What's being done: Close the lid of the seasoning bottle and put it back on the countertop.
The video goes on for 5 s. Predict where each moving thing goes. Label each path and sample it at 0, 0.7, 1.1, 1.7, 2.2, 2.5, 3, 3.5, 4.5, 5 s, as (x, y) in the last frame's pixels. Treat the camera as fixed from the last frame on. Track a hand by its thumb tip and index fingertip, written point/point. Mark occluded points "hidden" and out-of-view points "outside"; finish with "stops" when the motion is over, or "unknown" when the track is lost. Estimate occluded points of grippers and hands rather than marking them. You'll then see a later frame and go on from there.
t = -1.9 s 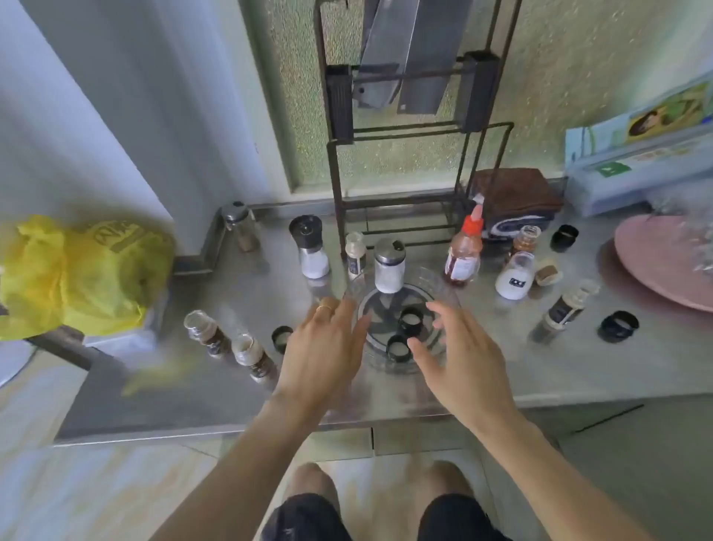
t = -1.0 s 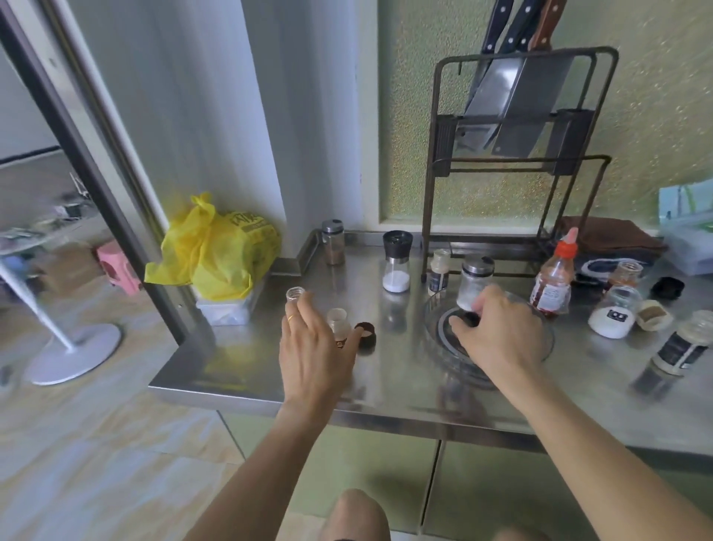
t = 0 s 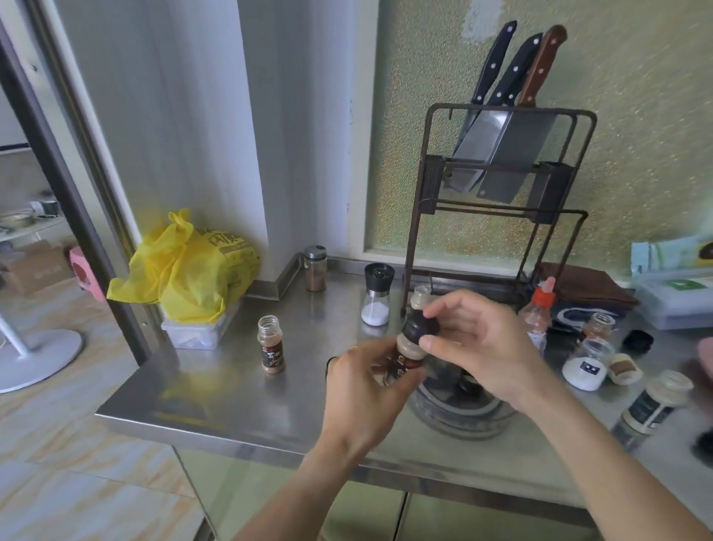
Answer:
spice bottle with red-black label, pale powder: (408, 355) (430, 369) (425, 376) (376, 383) (369, 388) stops
black screw cap: (419, 326) (457, 346) (450, 355) (381, 359) (373, 357) stops
spice bottle with red-black label, brown powder: (271, 345) (271, 345) (271, 345) (271, 345) (271, 345) (271, 345) (268, 328) (398, 319) (548, 396) (521, 379)
black screw cap: (332, 366) (332, 366) (332, 366) (332, 366) (332, 366) (344, 353) (371, 324) (410, 283) (584, 369) (553, 350)
left hand: (420, 368)/(417, 347) (448, 380)/(449, 348) (440, 389)/(439, 362) (391, 391)/(376, 380) (322, 399)/(325, 371) (275, 351)/(247, 327) (286, 342)/(273, 336) (413, 334)/(403, 309) (558, 412)/(555, 381) (523, 392)/(530, 366)
right hand: (422, 348)/(425, 317) (439, 356)/(452, 344) (444, 373)/(440, 347) (408, 362)/(402, 326) (368, 320)/(372, 311) (316, 342)/(308, 327) (320, 332)/(311, 311) (417, 302)/(406, 263) (573, 375)/(579, 358) (542, 359)/(542, 335)

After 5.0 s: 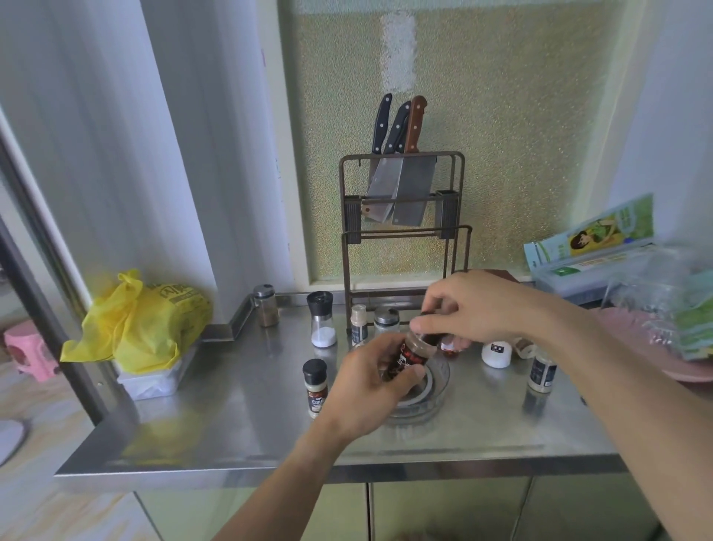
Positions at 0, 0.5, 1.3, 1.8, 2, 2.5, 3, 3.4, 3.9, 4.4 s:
spice bottle with red-black label, brown powder: (410, 355) (360, 354) (314, 331) (264, 373) stops
black screw cap: (429, 329) (371, 327) (316, 302) (261, 353) stops
slim spice bottle with black label: (359, 326) (359, 326) (359, 326) (359, 326) (359, 326) (359, 326) (364, 319) (350, 279) (389, 311) (401, 341)
black screw cap: (403, 377) (403, 377) (403, 377) (403, 377) (402, 373) (405, 355) (410, 339) (407, 278) (402, 287) (419, 318)
left hand: (414, 365)/(418, 345) (364, 365)/(364, 344) (314, 337)/(311, 317) (272, 378)/(256, 365) (276, 386)/(257, 361) (359, 317)/(344, 301) (368, 320)/(354, 322) (360, 287)/(345, 281) (403, 319)/(395, 302) (419, 345)/(417, 332)
right hand: (411, 334)/(417, 319) (358, 346)/(356, 317) (298, 311)/(301, 293) (393, 356)/(389, 346) (394, 381)/(390, 355) (401, 363)/(397, 343) (401, 350)/(398, 331) (401, 289)/(408, 269) (409, 301)/(392, 275) (408, 331)/(407, 313)

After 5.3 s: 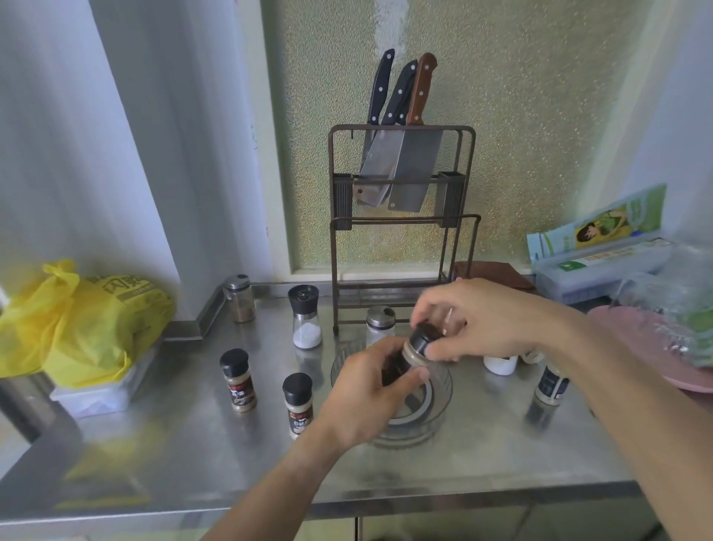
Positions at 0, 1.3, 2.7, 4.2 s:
slim spice bottle with black label: (403, 361) (314, 330) (292, 361) (292, 361)
black screw cap: (426, 338) (318, 300) (288, 338) (288, 338)
wide spice bottle with black label: (553, 384) (553, 384) (553, 384) (472, 371)
wide black screw cap: (608, 402) (608, 402) (608, 402) (491, 352)
left hand: (427, 367)/(425, 353) (323, 319)/(311, 298) (595, 386)/(557, 353) (496, 379)/(475, 374)
right hand: (416, 357)/(413, 334) (348, 324)/(351, 281) (618, 396)/(624, 368) (474, 348)/(498, 346)

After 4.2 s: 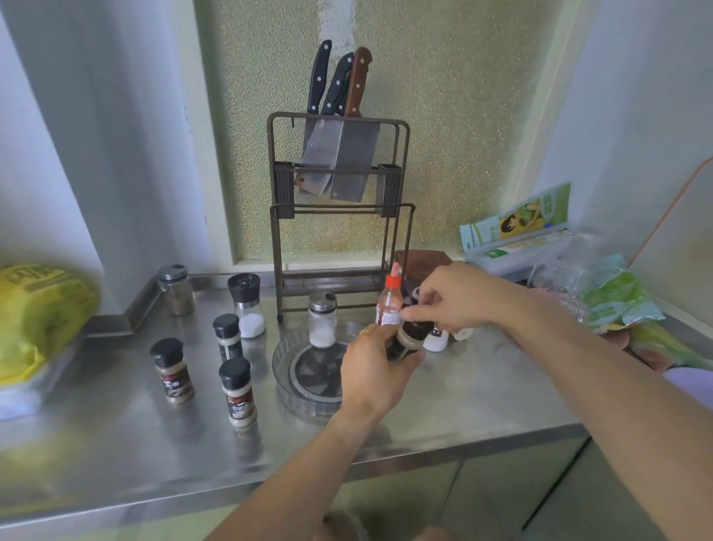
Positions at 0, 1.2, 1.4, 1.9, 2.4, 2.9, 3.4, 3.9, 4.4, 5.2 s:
wide spice bottle with black label: (403, 345) (377, 350) (322, 336) (183, 408) (186, 408) stops
wide black screw cap: (418, 325) (392, 326) (332, 305) (175, 376) stops
glass salt jar with small black sticker: (437, 338) (437, 338) (437, 338) (437, 338) (437, 338) (437, 338) (436, 326) (434, 335) (398, 342) (372, 343)
beige jar lid: (462, 332) (462, 332) (462, 332) (462, 332) (462, 332) (462, 332) (464, 320) (453, 302) (416, 312) (382, 310)
left hand: (422, 349)/(406, 347) (393, 354)/(378, 356) (345, 336)/(327, 325) (200, 402)/(180, 395) (266, 326)/(244, 308) (443, 340)/(412, 321) (452, 334)/(433, 317) (459, 346)/(445, 312) (418, 355)/(395, 325) (390, 353)/(367, 323)
right hand: (402, 320)/(424, 319) (376, 344)/(383, 331) (312, 327)/(319, 288) (398, 327)/(391, 316) (384, 332)/(386, 318) (475, 341)/(483, 320) (456, 324)/(470, 312) (458, 319)/(431, 287) (388, 315)/(395, 292) (372, 328)/(367, 303)

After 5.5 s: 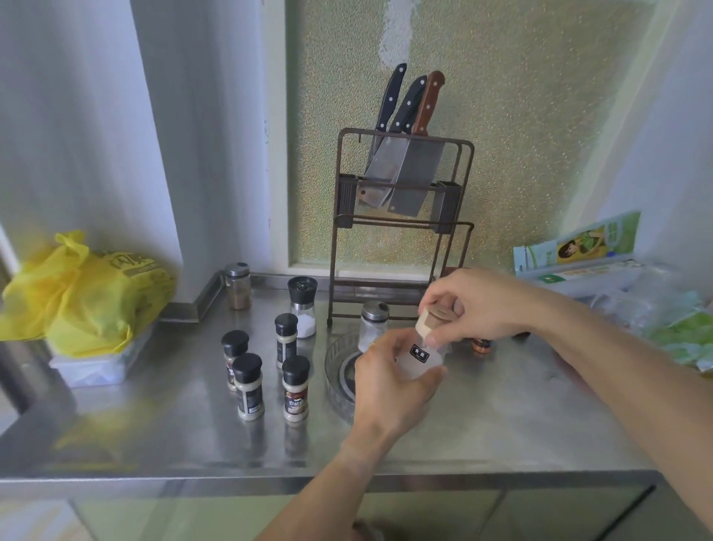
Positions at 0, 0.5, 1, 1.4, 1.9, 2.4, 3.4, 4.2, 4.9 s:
glass salt jar with small black sticker: (419, 354) (420, 351) (455, 389) stops
beige jar lid: (436, 322) (435, 319) (465, 361) stops
orange spice bottle with dark label: (481, 346) (481, 346) (481, 346) (481, 346) (497, 333) (515, 319) (422, 316) (414, 328) (418, 328)
black screw cap: (522, 327) (522, 327) (522, 327) (522, 327) (519, 322) (547, 299) (439, 289) (434, 309) (430, 305)
left hand: (443, 365)/(421, 335) (447, 373)/(411, 324) (467, 393)/(456, 360) (495, 329)/(484, 303) (504, 324)/(489, 299) (526, 326)/(508, 318) (436, 325)/(431, 296) (425, 336)/(428, 308) (427, 337)/(428, 310)
right hand: (422, 346)/(420, 318) (422, 335)/(434, 315) (456, 370)/(468, 353) (507, 325)/(512, 330) (514, 323)/(527, 314) (531, 302)/(549, 293) (431, 298)/(432, 290) (414, 300)/(427, 299) (420, 315)/(418, 299)

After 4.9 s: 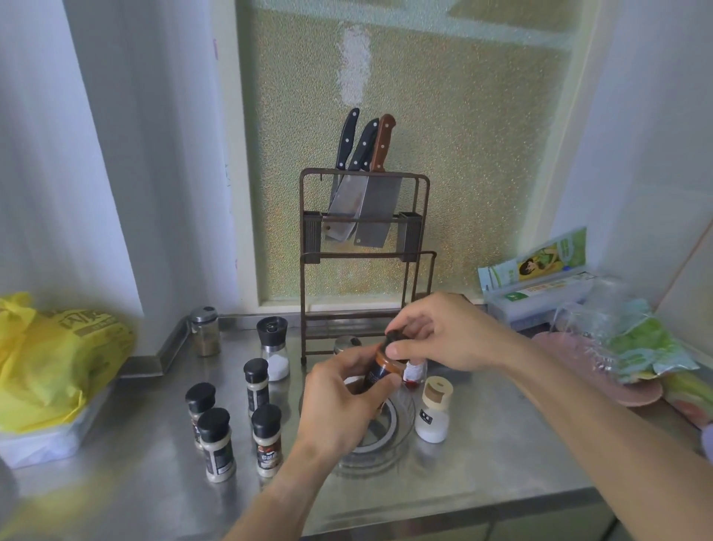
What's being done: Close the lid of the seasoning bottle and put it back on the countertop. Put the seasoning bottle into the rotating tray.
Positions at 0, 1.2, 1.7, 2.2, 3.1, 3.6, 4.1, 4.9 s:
glass salt jar with small black sticker: (432, 422) (436, 419) (402, 365) (323, 378) (327, 388) (327, 386) stops
beige jar lid: (437, 393) (434, 392) (400, 341) (320, 357) (324, 361) (323, 359) (323, 357) hidden
orange spice bottle with dark label: (385, 367) (494, 419) stops
black screw cap: (396, 342) (499, 391) stops
sauce squeeze bottle with red nozzle: (414, 371) (414, 371) (414, 371) (414, 371) (412, 350) (387, 370) (383, 358) (383, 358)
glass salt grinder with black top: (274, 348) (274, 348) (274, 348) (274, 348) (274, 348) (274, 348) (274, 348) (268, 311)
left hand: (394, 375)/(393, 348) (447, 411)/(423, 383) (418, 361)/(395, 348) (329, 374)/(314, 355) (328, 400)/(312, 367) (331, 392)/(310, 367) (295, 305)/(272, 301) (282, 307)/(272, 276)
right hand: (386, 354)/(384, 336) (484, 420)/(499, 399) (409, 378)/(412, 343) (309, 389)/(322, 372) (400, 348)/(414, 344) (372, 367)/(389, 357) (374, 358)/(410, 330) (274, 327)/(298, 287)

